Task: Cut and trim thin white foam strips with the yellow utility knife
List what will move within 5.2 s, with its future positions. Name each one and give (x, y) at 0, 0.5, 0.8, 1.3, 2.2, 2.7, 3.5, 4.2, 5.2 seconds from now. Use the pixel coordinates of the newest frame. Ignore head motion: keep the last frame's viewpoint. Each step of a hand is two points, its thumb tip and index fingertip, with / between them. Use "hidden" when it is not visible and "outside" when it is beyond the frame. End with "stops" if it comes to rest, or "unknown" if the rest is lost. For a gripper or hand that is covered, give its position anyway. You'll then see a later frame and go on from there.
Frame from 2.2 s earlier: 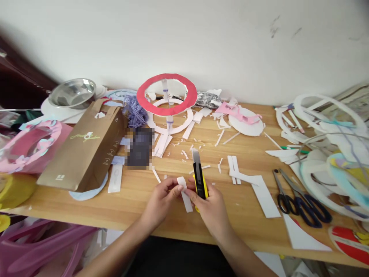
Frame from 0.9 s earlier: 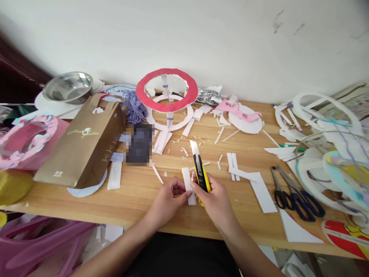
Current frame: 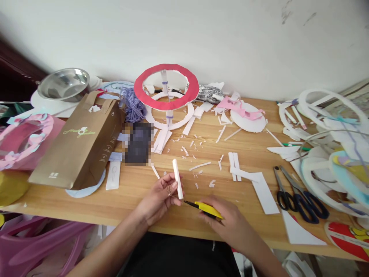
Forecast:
yellow and black utility knife: (205, 209) (200, 187) (201, 184) (203, 188) (206, 205) (203, 203) (203, 199) (212, 200) (193, 199)
white rectangular foam strip: (178, 179) (179, 181) (179, 181) (180, 181) (174, 176) (172, 176) (179, 172) (180, 190) (181, 189)
left hand: (180, 184)/(182, 178) (184, 188)/(180, 184) (190, 192)/(184, 188) (191, 191)/(185, 192) (177, 186)/(180, 182) (176, 186)/(177, 182) (178, 191)/(182, 175) (173, 173)/(170, 164) (176, 198)/(184, 187)
right hand: (201, 215)/(197, 205) (188, 192)/(191, 194) (191, 190)/(192, 186) (196, 188)/(198, 188) (207, 209)/(207, 186) (204, 209)/(204, 185) (206, 212)/(202, 190) (217, 216)/(212, 190) (197, 214)/(193, 193)

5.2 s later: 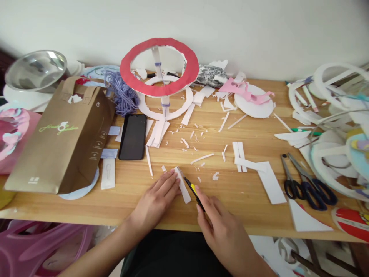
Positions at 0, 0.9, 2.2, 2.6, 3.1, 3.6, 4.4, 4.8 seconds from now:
yellow and black utility knife: (196, 195) (195, 194) (208, 217) (213, 223) (210, 218) (199, 193) (205, 197) (202, 191)
white rectangular foam strip: (182, 185) (183, 185) (183, 186) (184, 186) (184, 185) (184, 185) (165, 183) (190, 186)
left hand: (177, 195)/(185, 182) (175, 191)/(182, 181) (177, 191)/(183, 182) (178, 191)/(184, 182) (182, 198)/(185, 181) (183, 199)/(181, 181) (172, 198)/(173, 181) (189, 200)/(192, 181)
right hand: (201, 210)/(196, 188) (201, 213)/(193, 190) (221, 241)/(203, 219) (227, 253)/(208, 230) (216, 237)/(212, 212) (204, 208)/(200, 186) (206, 209)/(205, 187) (206, 203)/(204, 182)

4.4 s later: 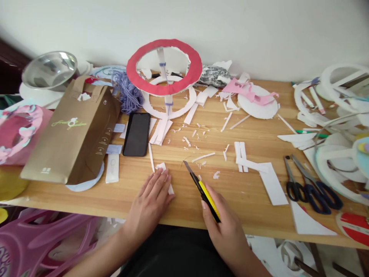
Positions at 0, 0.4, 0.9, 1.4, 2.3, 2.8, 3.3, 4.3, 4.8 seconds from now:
yellow and black utility knife: (205, 193) (202, 187) stops
white rectangular foam strip: (166, 178) (190, 183) stops
left hand: (173, 193)/(174, 177) (189, 196)/(192, 178) (189, 190)/(190, 179) (188, 189)/(190, 180) (188, 189)/(191, 181) (188, 189)/(190, 180) (189, 189)/(190, 179) (190, 189)/(190, 179) (188, 187)/(190, 181)

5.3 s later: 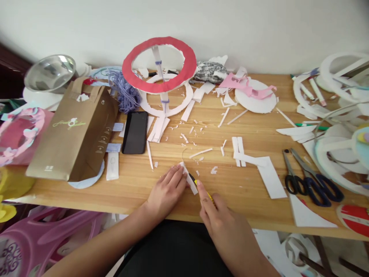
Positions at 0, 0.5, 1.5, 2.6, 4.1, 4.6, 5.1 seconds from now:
yellow and black utility knife: (199, 186) (204, 195) (239, 188) (196, 176) hidden (210, 201) (201, 171)
white rectangular foam strip: (189, 178) (189, 178) (188, 174) (184, 175) (177, 154) (182, 157) (174, 163)
left hand: (186, 184)/(188, 176) (186, 184)/(188, 174) (178, 181)/(186, 173) (145, 128)/(127, 108) (175, 159)/(177, 160) (183, 166)/(187, 165) (184, 174)/(184, 177)
right hand: (208, 208)/(198, 185) (214, 218)/(204, 193) (214, 188)/(219, 189) (189, 187)/(188, 179) unknown

